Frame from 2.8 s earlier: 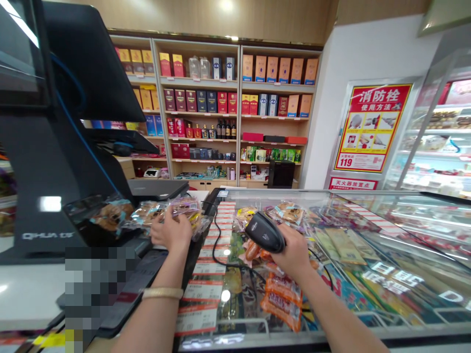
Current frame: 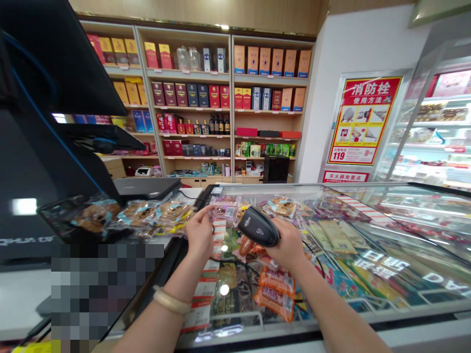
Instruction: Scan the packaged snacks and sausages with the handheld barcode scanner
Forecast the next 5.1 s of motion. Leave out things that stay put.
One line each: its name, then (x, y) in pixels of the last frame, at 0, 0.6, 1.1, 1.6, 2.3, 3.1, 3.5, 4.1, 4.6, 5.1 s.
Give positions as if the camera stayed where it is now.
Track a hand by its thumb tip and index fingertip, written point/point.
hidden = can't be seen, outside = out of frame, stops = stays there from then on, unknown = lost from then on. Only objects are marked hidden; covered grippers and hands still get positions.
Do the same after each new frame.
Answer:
purple-trimmed clear snack packet: (225, 210) (240, 211) (240, 208) (240, 208) (240, 208) hidden hidden hidden hidden hidden
blue-trimmed clear snack packet: (171, 212) (171, 212) (171, 212) (179, 210) (177, 206) (224, 204) (227, 206) (243, 206) stops
left hand: (209, 212)/(215, 206) (236, 223)/(237, 209) (178, 211)/(155, 208) (186, 214)/(172, 208) (173, 205)/(173, 204) (216, 210)/(218, 208) (219, 212)/(220, 208) (242, 223)/(239, 205) (194, 219)/(179, 210) (187, 207)/(186, 202)

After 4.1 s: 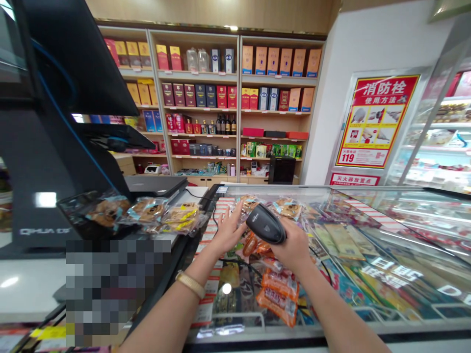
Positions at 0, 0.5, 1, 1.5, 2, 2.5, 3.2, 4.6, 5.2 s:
yellow-trimmed clear snack packet: (184, 214) (184, 214) (186, 206) (207, 203) (224, 214) (232, 218) (249, 202) stops
yellow-trimmed clear snack packet: hidden hidden hidden (181, 222) (181, 222) (181, 222) (181, 222) (212, 202) (225, 212)
left hand: (245, 223)/(243, 205) (199, 217)/(185, 208) (192, 206)/(191, 200) (205, 210)/(207, 203) (226, 225)/(228, 216) (230, 219)/(231, 214) (239, 213)/(240, 205) (205, 207)/(206, 198) (224, 217)/(231, 211)

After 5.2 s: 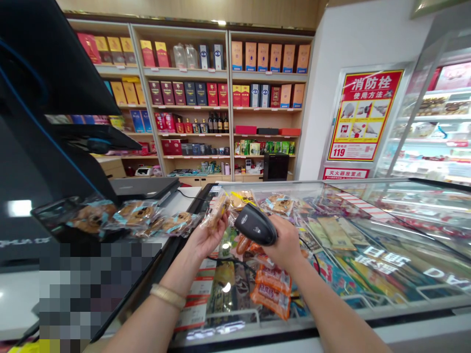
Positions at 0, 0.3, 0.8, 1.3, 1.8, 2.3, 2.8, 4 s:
yellow-trimmed clear snack packet: (217, 212) (216, 214) (231, 246) (222, 270) stops
blue-trimmed clear snack packet: (177, 224) (177, 224) (177, 224) (177, 224) (180, 221) (184, 200) (210, 215) (228, 250)
left hand: (217, 217)/(224, 210) (219, 218)/(224, 208) (230, 232)/(224, 226) (193, 221)/(182, 210) (192, 223)/(192, 217) (186, 210)/(189, 203) (217, 218)/(217, 213) (214, 218)/(214, 218)

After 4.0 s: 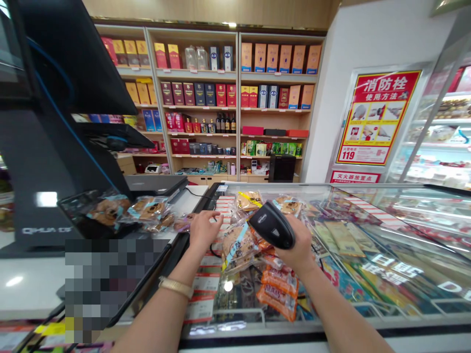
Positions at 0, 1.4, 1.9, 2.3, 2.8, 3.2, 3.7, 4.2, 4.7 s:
black handheld barcode scanner: (272, 226) (264, 227) (276, 220) (274, 222) (272, 222) (269, 221) (265, 221) (261, 225) (266, 221)
purple-trimmed clear snack packet: (183, 224) (218, 210) (233, 214) (244, 231) (241, 249) stops
blue-trimmed clear snack packet: (149, 209) (149, 209) (149, 209) (149, 209) (149, 209) (150, 211) (161, 210) (216, 210) (229, 220)
left hand: (221, 216)/(221, 216) (220, 212)/(224, 206) (227, 208)/(227, 208) (238, 222)/(237, 221) (216, 209)/(216, 205) (163, 206)/(146, 202) (166, 209)/(157, 203) (215, 219)/(202, 214) (222, 227)/(217, 225)

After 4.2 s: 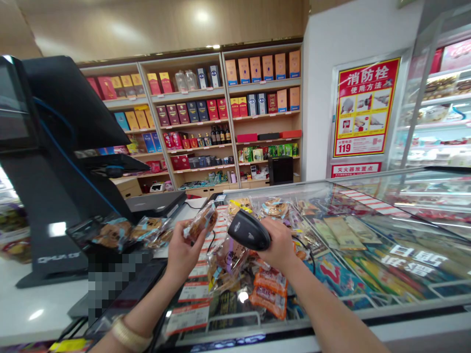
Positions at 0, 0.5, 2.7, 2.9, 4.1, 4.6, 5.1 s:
black handheld barcode scanner: (249, 230) (253, 226) (246, 237) (249, 234) (259, 231) (257, 235) (249, 238)
blue-trimmed clear snack packet: (201, 222) (213, 230) (227, 260) (227, 260) hidden hidden hidden
blue-trimmed clear snack packet: (149, 229) (149, 229) (200, 233) (202, 234) (225, 251) stops
blue-trimmed clear snack packet: (114, 233) (114, 233) (114, 233) (114, 233) (113, 234) (117, 232) (143, 210)
left hand: (206, 230)/(194, 226) (214, 237)/(208, 236) (205, 236)/(205, 228) (206, 235)/(206, 228) (146, 238)/(139, 226) (128, 243)/(127, 234) (146, 233)/(147, 216)

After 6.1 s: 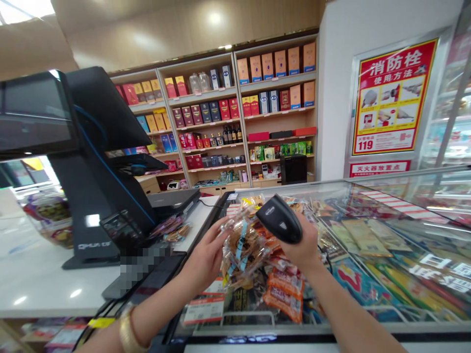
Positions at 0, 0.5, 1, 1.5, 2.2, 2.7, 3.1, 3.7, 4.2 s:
black handheld barcode scanner: (279, 219) (278, 222) (275, 228) (271, 229) (264, 234) (252, 249) (264, 237) (279, 224) (274, 229)
blue-trimmed clear snack packet: (241, 235) (239, 246) stops
purple-trimmed clear snack packet: (170, 226) (170, 226) (173, 226) (164, 211) (191, 221) (204, 224) (211, 218) (244, 231) (244, 231)
left hand: (222, 247)/(237, 229) (194, 233)/(204, 227) (158, 235)/(166, 227) (161, 221)/(163, 215) (200, 229)/(216, 224) (208, 232)/(215, 230) (211, 226)/(213, 229) (222, 219)/(223, 211) (178, 228)/(171, 229)
right hand: (277, 228)/(279, 224) (276, 229)/(279, 224) (274, 234)/(276, 229) (273, 238)/(272, 230) (268, 242)/(268, 234) (261, 253)/(256, 243) (267, 242)/(267, 233) (277, 231)/(280, 224) (274, 236)/(275, 228)

